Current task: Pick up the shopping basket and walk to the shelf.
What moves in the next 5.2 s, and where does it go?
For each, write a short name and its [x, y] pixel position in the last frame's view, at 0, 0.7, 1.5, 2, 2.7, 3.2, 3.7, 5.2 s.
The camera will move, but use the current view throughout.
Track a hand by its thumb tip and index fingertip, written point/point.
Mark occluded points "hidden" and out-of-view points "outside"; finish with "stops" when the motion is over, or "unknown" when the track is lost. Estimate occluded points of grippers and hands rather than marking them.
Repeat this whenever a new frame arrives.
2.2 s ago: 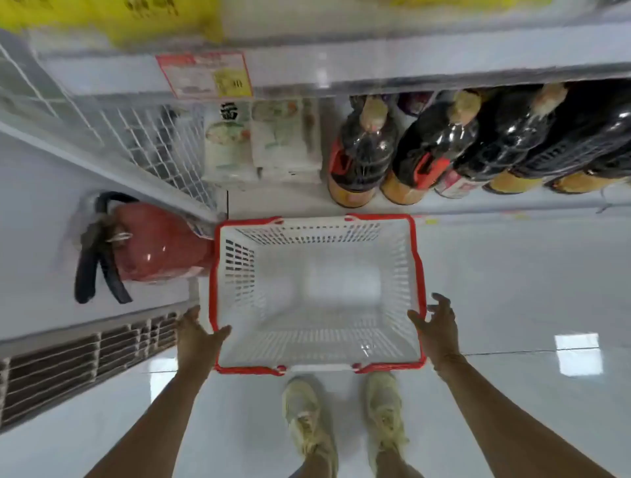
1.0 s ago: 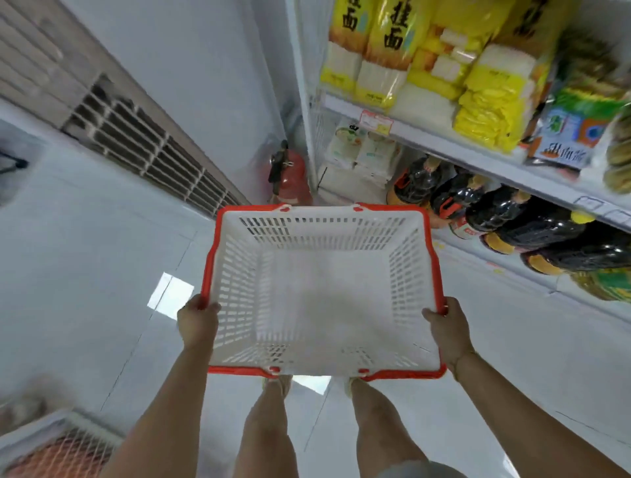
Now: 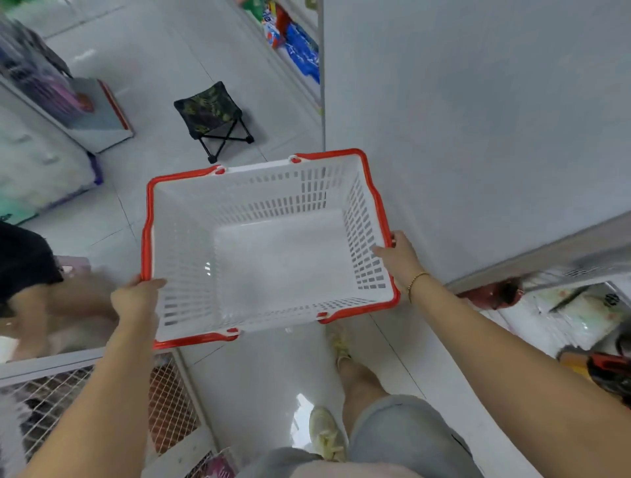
white shopping basket with red handles: [270, 248] [196, 124] outside outside outside outside outside [267, 91]
left hand: [167, 282]/[153, 274] [107, 153]/[99, 157] [92, 7]/[85, 15] outside outside outside outside [260, 56]/[258, 57]
right hand: [374, 249]/[379, 239] [283, 114]/[287, 110] outside outside outside outside outside [293, 99]/[299, 104]

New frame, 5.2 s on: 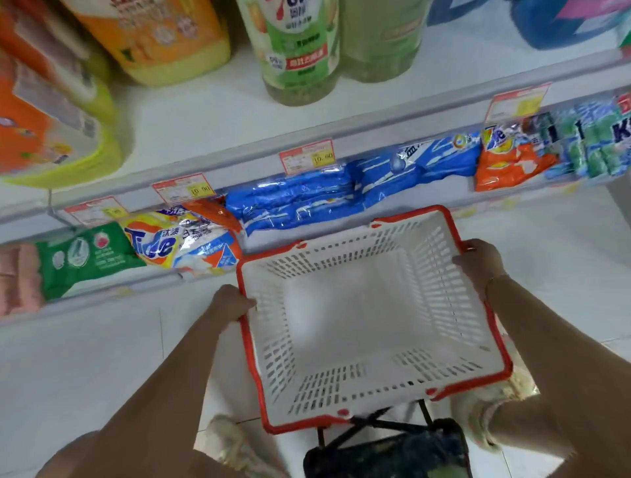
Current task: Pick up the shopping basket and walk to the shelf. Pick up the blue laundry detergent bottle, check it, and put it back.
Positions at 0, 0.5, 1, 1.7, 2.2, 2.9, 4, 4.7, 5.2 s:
white shopping basket with red handles: [367, 317] [367, 321] [389, 262] stops
blue detergent pump bottle: [567, 20] [567, 20] [567, 20] outside outside outside outside outside outside
left hand: [256, 306]/[247, 308] [250, 296]/[245, 291] [334, 228]/[331, 243] outside outside outside unknown
right hand: [454, 262]/[458, 250] [450, 250]/[453, 236] [510, 180]/[509, 192] outside outside [626, 61]/outside unknown

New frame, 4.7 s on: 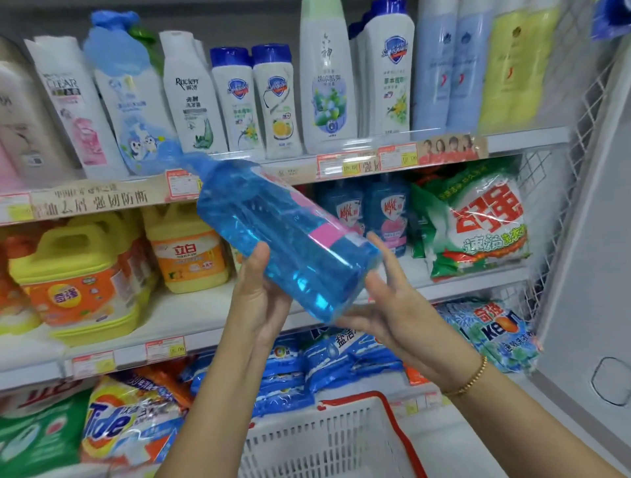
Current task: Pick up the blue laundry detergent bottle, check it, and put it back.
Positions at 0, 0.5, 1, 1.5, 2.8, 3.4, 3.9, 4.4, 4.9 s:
blue detergent pump bottle: [286, 237] [291, 215] [325, 200] [263, 197] [372, 241] [480, 293] [501, 362] [488, 412] [473, 419]
left hand: [275, 235]/[280, 218] [307, 230]/[268, 197] [318, 246]/[276, 179] [281, 220]/[271, 196] [314, 207]/[330, 210] [420, 265]/[432, 264] [516, 373]/[466, 332] [484, 436]/[471, 390] [462, 437]/[461, 406]
right hand: [351, 275]/[357, 230] [329, 296]/[350, 229] [363, 270]/[359, 235] [307, 302]/[337, 204] [477, 236]/[405, 272] [574, 258]/[521, 310] [512, 336]/[505, 306] [491, 431]/[500, 389] [476, 439]/[484, 398]

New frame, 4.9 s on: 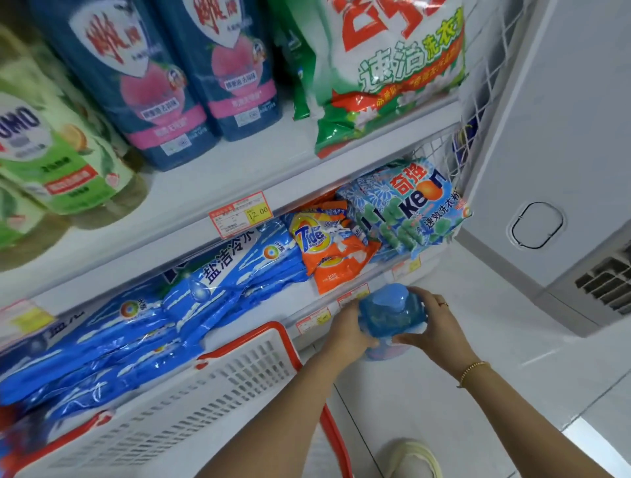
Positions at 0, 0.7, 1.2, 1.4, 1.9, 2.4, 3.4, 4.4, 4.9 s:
blue detergent pump bottle: [225, 57] [235, 54] [249, 62] [261, 68] [245, 82] [190, 63] hidden hidden hidden
left hand: [379, 341]/[378, 305] [188, 128]/[180, 89] [232, 111]/[186, 62] [243, 98]/[183, 22] [216, 115]/[188, 25] [123, 116]/outside unknown
right hand: [393, 340]/[404, 291] [193, 62]/outside [228, 51]/outside [200, 52]/outside [208, 96]/outside [156, 98]/outside unknown

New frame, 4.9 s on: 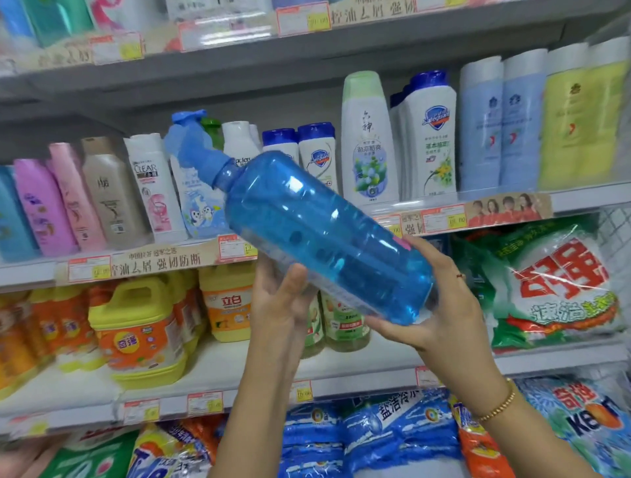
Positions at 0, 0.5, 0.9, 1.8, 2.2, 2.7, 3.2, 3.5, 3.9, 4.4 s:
blue detergent pump bottle: [323, 235] [342, 252] [304, 254] [318, 222] [331, 234] [412, 267] [593, 413] outside outside outside
left hand: [313, 261]/[294, 223] [343, 292]/[329, 237] [309, 274]/[289, 235] [278, 186]/[297, 200] [297, 179]/[333, 204] [446, 257]/[439, 256] outside/[600, 373] outside/[619, 438] outside outside
right hand: [359, 324]/[396, 239] [444, 274]/[377, 276] [369, 346]/[386, 239] [360, 316]/[424, 206] [506, 264]/[480, 255] [593, 239]/[540, 232] [607, 404]/outside outside outside outside

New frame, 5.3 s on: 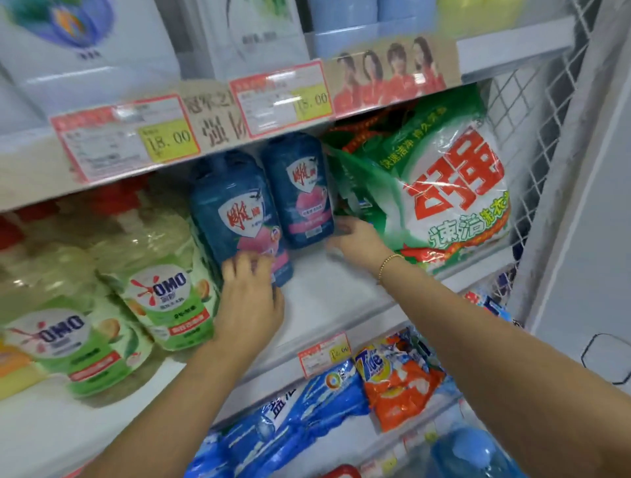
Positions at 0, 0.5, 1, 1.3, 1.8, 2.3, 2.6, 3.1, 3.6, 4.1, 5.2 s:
blue detergent pump bottle: [300, 189] [294, 192] [297, 197] [296, 201] [317, 226] [285, 282] [284, 465] outside outside hidden hidden
left hand: [268, 297]/[266, 264] [271, 284]/[228, 239] [276, 297]/[239, 246] [273, 291]/[239, 244] [288, 294]/[264, 263] [266, 320]/[266, 314] [239, 477]/[285, 418] outside unknown
right hand: [323, 242]/[325, 224] [301, 233]/[321, 215] [294, 235]/[324, 203] [286, 236]/[310, 205] [298, 263]/[344, 232] [268, 318]/[283, 294] outside/[295, 446] outside/[276, 474] outside/[211, 467] unknown

